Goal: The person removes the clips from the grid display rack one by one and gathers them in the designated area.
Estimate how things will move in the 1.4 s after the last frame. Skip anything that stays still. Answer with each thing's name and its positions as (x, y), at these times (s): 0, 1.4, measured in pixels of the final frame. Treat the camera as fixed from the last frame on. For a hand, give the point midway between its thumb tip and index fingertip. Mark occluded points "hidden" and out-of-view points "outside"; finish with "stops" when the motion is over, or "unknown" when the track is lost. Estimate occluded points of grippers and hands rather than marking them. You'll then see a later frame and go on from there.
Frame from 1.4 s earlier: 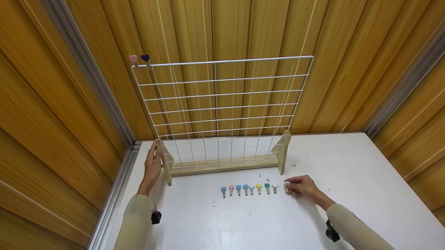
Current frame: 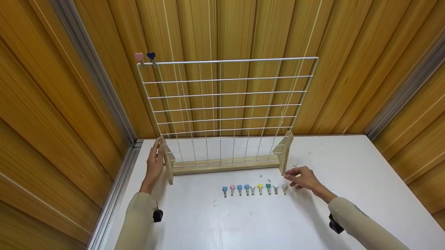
right hand: (288, 178) (176, 73)

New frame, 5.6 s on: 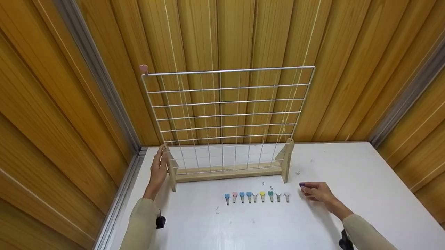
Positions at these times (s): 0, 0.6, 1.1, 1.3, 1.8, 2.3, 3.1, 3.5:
navy heart clip: (302, 186) (296, 193) stops
right hand: (306, 188) (298, 196) (298, 196) (298, 195) (292, 181) (275, 160) (241, 127) (213, 105)

